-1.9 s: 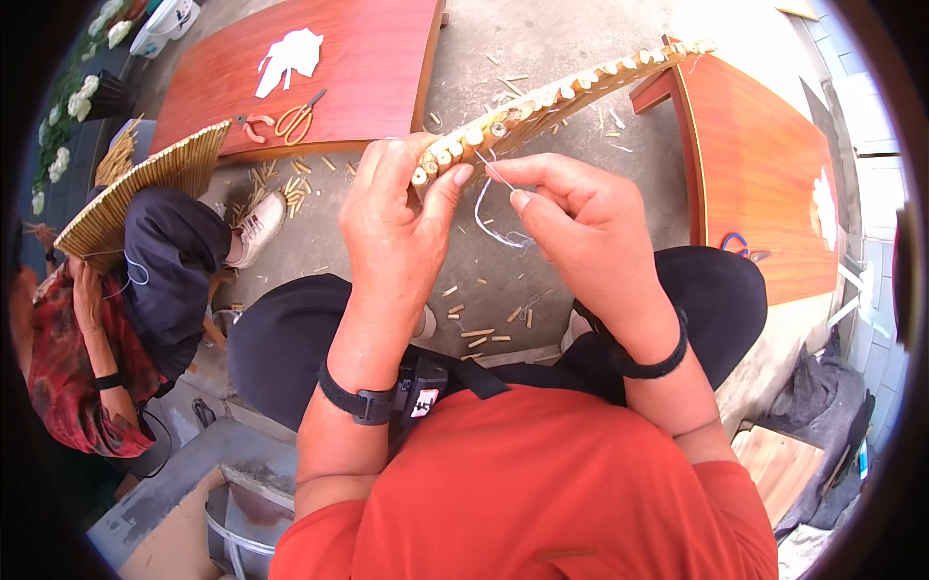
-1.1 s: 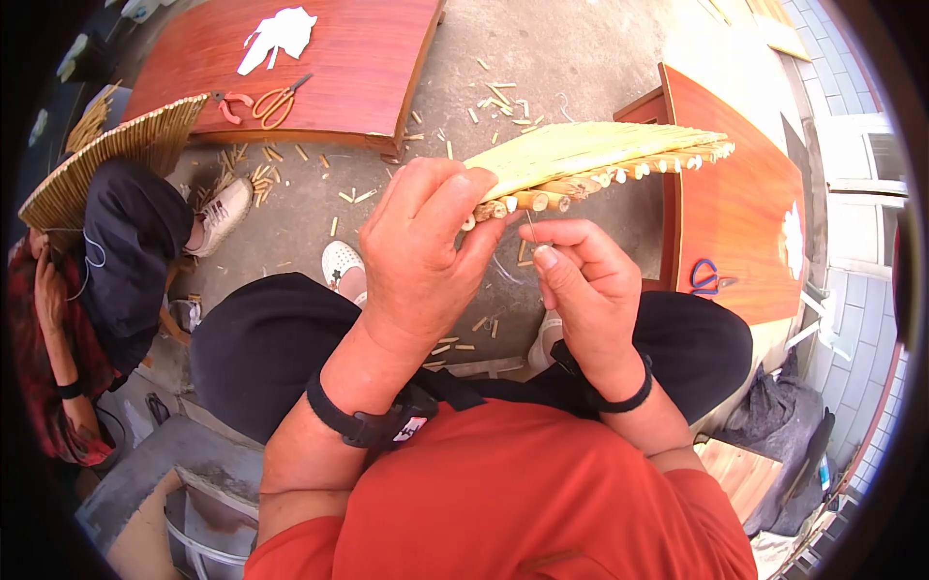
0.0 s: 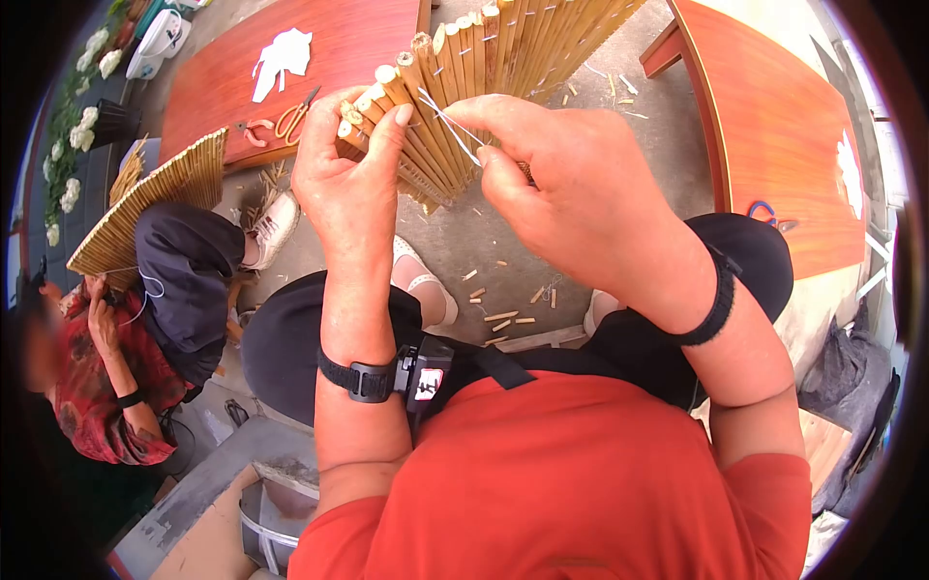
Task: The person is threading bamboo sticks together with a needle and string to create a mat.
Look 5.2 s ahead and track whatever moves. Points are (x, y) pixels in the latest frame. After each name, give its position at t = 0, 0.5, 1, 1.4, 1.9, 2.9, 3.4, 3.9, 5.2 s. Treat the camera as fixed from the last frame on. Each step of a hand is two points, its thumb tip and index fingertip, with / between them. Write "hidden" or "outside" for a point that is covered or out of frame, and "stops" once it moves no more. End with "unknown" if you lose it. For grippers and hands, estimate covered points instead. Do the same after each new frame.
bamboo stick mat: (491, 65) (481, 66) (482, 67) (481, 67) (486, 68) (508, 54) (520, 63) (533, 43) (725, 153)
needle with white string: (453, 128) (436, 134) (433, 136) (435, 139) (444, 150) (458, 148) (468, 155) (475, 149) (756, 148)
left hand: (403, 110)/(376, 93) (394, 108)/(368, 91) (396, 110)/(369, 93) (396, 110)/(370, 95) (413, 127)/(384, 113) (430, 160)/(407, 130) (433, 156)/(408, 135) (453, 137)/(424, 115) (729, 127)/(731, 82)
right hand: (500, 144)/(464, 110) (448, 157)/(428, 118) (446, 155)/(426, 117) (450, 155)/(424, 114) (469, 147)/(439, 138) (484, 157)/(464, 146) (482, 159)/(485, 166) (489, 118)/(496, 120) (772, 132)/(765, 142)

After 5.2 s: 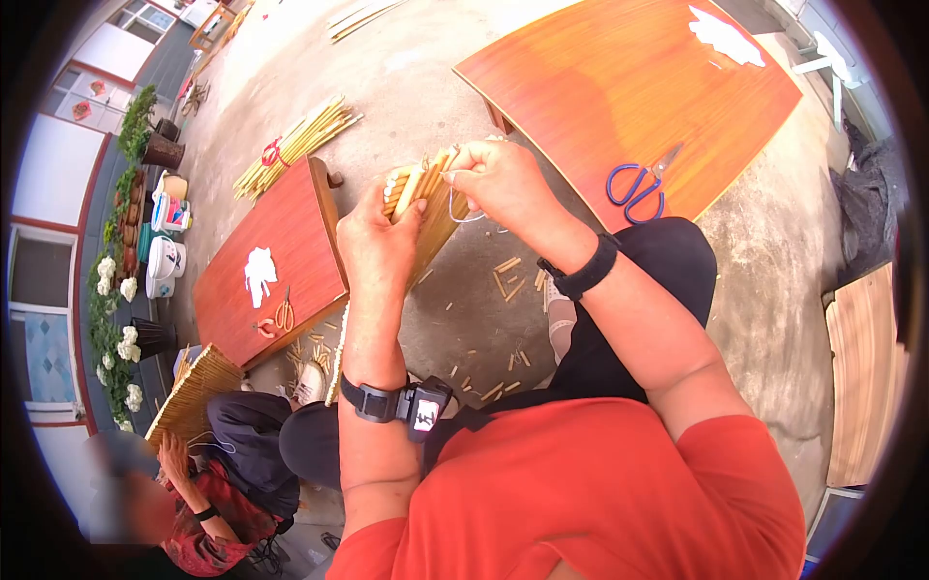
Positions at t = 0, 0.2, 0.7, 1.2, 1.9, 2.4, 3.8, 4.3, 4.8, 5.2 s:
bamboo stick mat: (433, 217) (432, 212) (442, 121) (440, 207) (390, 303) (346, 302) (416, 296) (425, 283) (418, 310) (394, 316)
needle with white string: (450, 191) (449, 190) (493, 211) hidden hidden hidden hidden (424, 361) (429, 362) (410, 378)
left hand: (419, 202)/(401, 176) (416, 206)/(398, 179) (438, 209)/(431, 178) (426, 299)/(433, 280) (389, 362)/(387, 343) (374, 373)/(370, 361) (345, 385)/(404, 367) (387, 392)/(380, 393) (421, 374)/(400, 359) (399, 375)/(383, 363)
right hand: (453, 168)/(460, 177) (451, 176)/(455, 183) (499, 182)/(490, 188) (468, 287)/(463, 293) (453, 367)/(439, 338) (410, 353)/(399, 342) (436, 362)/(438, 369) (422, 350)/(428, 356) (432, 354)/(438, 352) (405, 359)/(407, 349)

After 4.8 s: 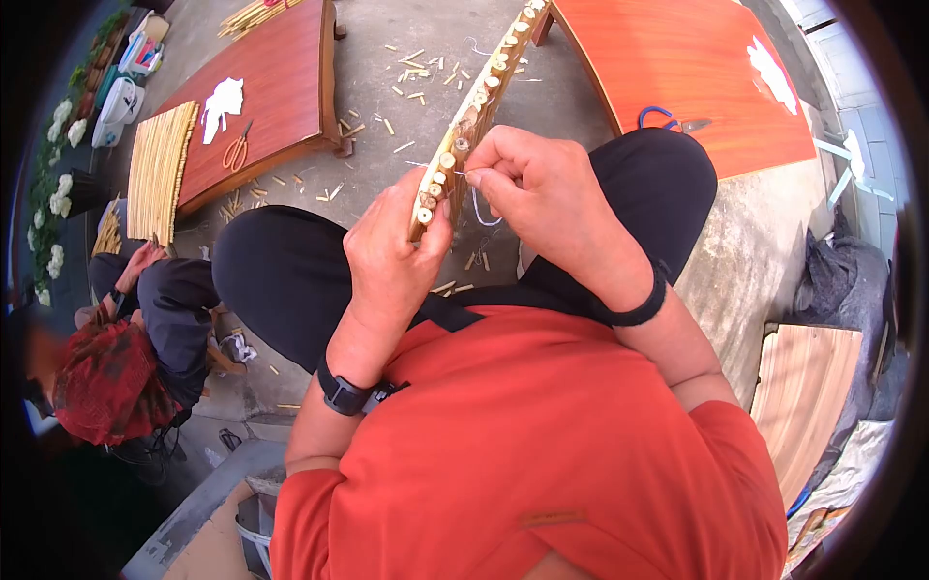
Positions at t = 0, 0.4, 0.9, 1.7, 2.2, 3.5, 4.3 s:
bamboo stick mat: (476, 113) (446, 108) (440, 97) (506, 60) (376, 107) (418, 106) (427, 133)
needle with white string: (467, 180) (433, 196) (377, 153) (397, 95) (413, 57) hidden (502, 73)
left hand: (440, 201)/(428, 167) (409, 196)/(401, 167) (417, 190)/(406, 165) (389, 173)/(386, 139) (325, 146)/(249, 92) (426, 50)/(416, 8) (424, 34)/(423, 4)
right hand: (477, 170)/(483, 171) (435, 168)/(448, 153) (435, 169)/(436, 133) (548, 86)/(568, 38) (520, 65)/(514, 21) (462, 49)/(451, 65) (550, 119)/(547, 117)

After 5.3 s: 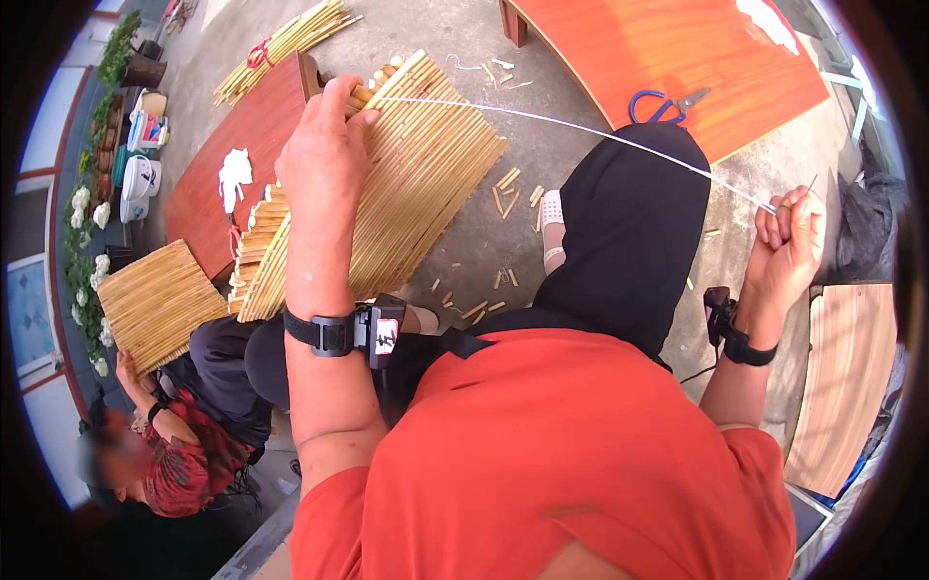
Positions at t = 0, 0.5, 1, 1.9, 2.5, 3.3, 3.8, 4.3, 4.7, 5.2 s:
bamboo stick mat: (392, 188) (389, 212) (409, 193) (395, 170) (396, 177) stops
needle with white string: (610, 138) (416, 160) (438, 145) (450, 137) (433, 136) (424, 135) (427, 137) (424, 140) (427, 139) (439, 130)
left hand: (349, 107)/(335, 81) (375, 144)/(369, 74) (418, 154)/(381, 119) (381, 113)/(355, 75) (374, 121)/(362, 87) (378, 121)/(361, 89) (381, 125)/(365, 90) (380, 125)/(362, 90) stops
right hand: (809, 194)/(796, 192) (422, 150)/(413, 136) (445, 159)/(470, 184) (494, 146)/(494, 140) (450, 144)/(429, 114) (443, 147)/(421, 113) (446, 151)/(423, 120) (442, 150)/(424, 119) (446, 137)/(422, 118) (475, 121)/(451, 103)

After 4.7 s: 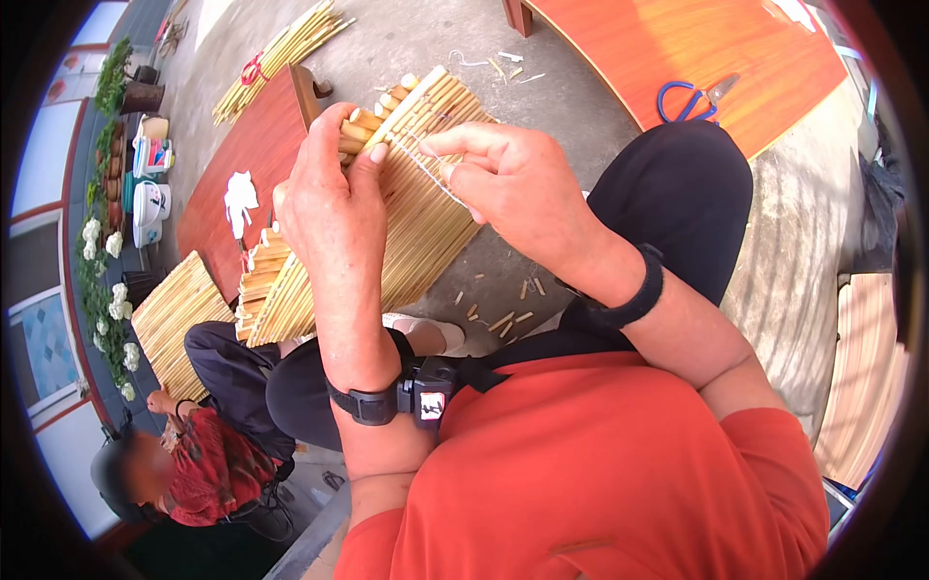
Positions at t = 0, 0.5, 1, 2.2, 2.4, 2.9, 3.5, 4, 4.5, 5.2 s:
bamboo stick mat: (404, 210) (407, 215) (408, 207) (411, 220) (410, 220) (411, 221) (413, 221) (417, 223) (430, 237) (430, 243)
needle with white string: (433, 171) (445, 159) (446, 152) (436, 170) (436, 171) (436, 173) (438, 173) (440, 177) (457, 188) (471, 200)
left hand: (373, 150)/(348, 113) (375, 151)/(348, 109) (372, 146)/(345, 104) (379, 154)/(374, 109) (379, 154)/(374, 109) (380, 154)/(375, 108) (380, 154)/(375, 108) (385, 158)/(380, 113) (399, 171)/(394, 120) (399, 159)/(392, 112)
right hand: (455, 168)/(425, 144) (489, 145)/(457, 123) (486, 136)/(455, 117) (467, 177)/(440, 140) (466, 177)/(441, 140) (465, 179)/(438, 142) (464, 179)/(440, 143) (464, 175)/(438, 142) (475, 192)/(452, 179) (504, 224)/(481, 195)

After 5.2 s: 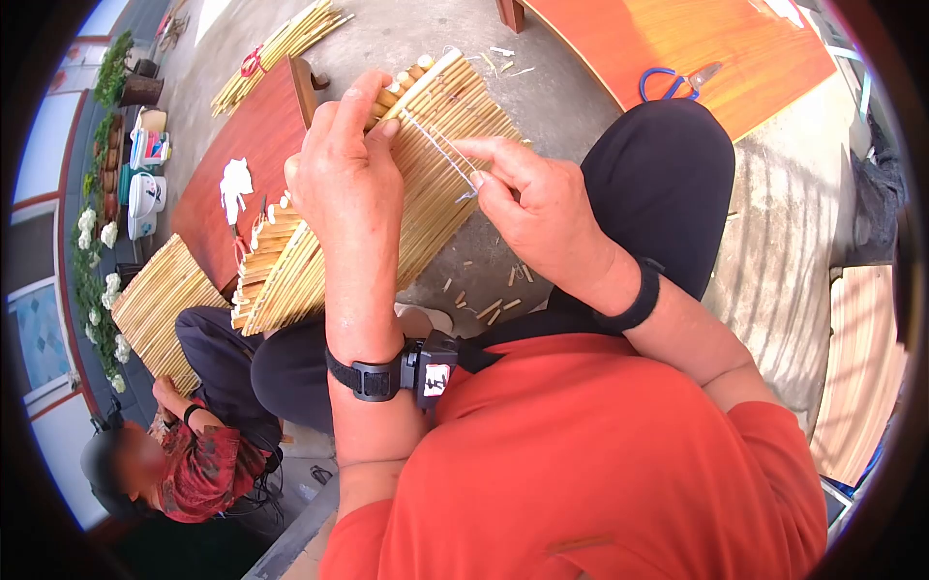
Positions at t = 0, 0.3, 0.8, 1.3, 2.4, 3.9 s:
needle with white string: (453, 157) (439, 141) (439, 140) (440, 141) (453, 164) (454, 180)
left hand: (389, 123)/(384, 79) (382, 125)/(380, 80) (385, 127)/(382, 81) (387, 128)/(382, 81) (398, 139)/(398, 94) (381, 173)/(388, 116)
right hand: (484, 180)/(463, 152) (466, 159)/(442, 124) (462, 154)/(439, 120) (464, 156)/(439, 120) (463, 144)/(445, 148) (512, 161)/(509, 60)

